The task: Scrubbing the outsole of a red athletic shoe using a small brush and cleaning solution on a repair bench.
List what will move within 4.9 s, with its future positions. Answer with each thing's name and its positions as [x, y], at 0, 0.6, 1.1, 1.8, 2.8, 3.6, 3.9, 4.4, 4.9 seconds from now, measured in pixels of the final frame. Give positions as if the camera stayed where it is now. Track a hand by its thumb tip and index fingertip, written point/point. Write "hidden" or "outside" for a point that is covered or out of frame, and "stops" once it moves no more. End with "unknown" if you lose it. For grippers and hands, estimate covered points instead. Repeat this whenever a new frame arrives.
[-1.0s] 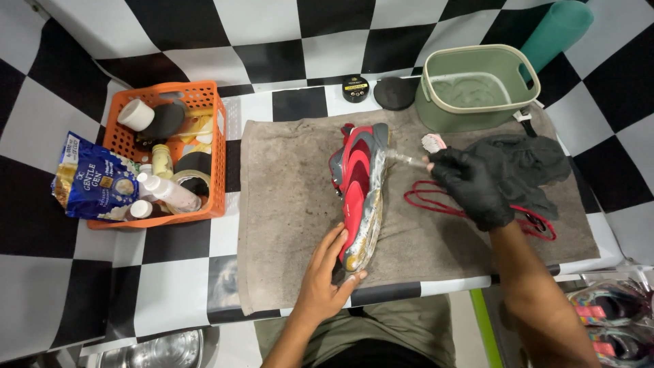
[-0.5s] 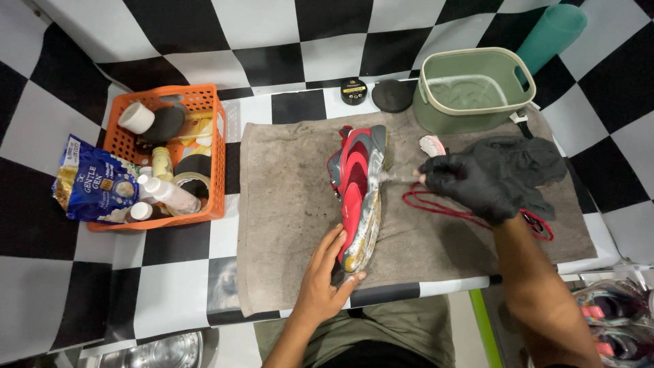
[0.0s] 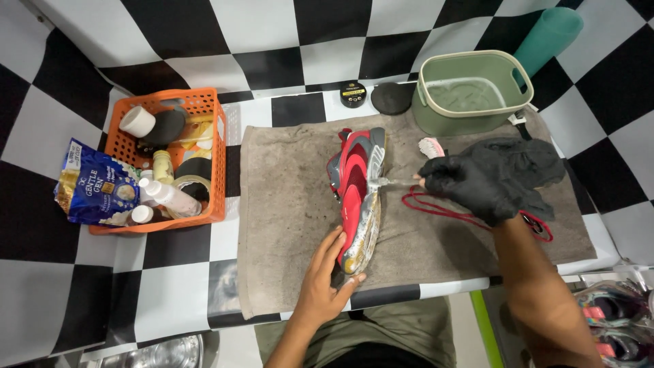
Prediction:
small clear toothbrush: [405, 182] [411, 156] [409, 147] [402, 188] [383, 277] [388, 272] [403, 251] [404, 217] [401, 209]
right hand: [421, 180]/[419, 172] [423, 156]/[424, 151] [418, 143]/[421, 143] [417, 191]/[420, 189] [395, 284]/[403, 281] [406, 272]/[407, 268] [411, 260]/[411, 255] [416, 235]/[416, 233] [416, 214]/[419, 216]

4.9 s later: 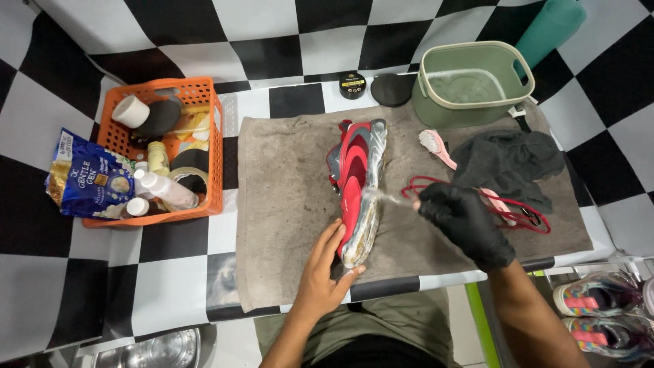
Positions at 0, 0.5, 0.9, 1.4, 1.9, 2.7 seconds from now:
red and grey athletic shoe: [360, 191] [358, 190] [359, 190] [360, 191] [347, 190] [300, 184]
small clear toothbrush: [402, 201] [395, 242] [385, 266] [391, 264] [405, 243] [336, 266]
left hand: [362, 267]/[344, 227] [361, 267]/[343, 226] [355, 267]/[343, 226] [333, 268]/[342, 227] [333, 251]/[316, 218] [295, 239]/[311, 227]
right hand: [417, 206]/[419, 208] [406, 246]/[408, 238] [401, 269]/[400, 263] [406, 261]/[410, 259] [421, 252]/[425, 243] [364, 273]/[349, 261]

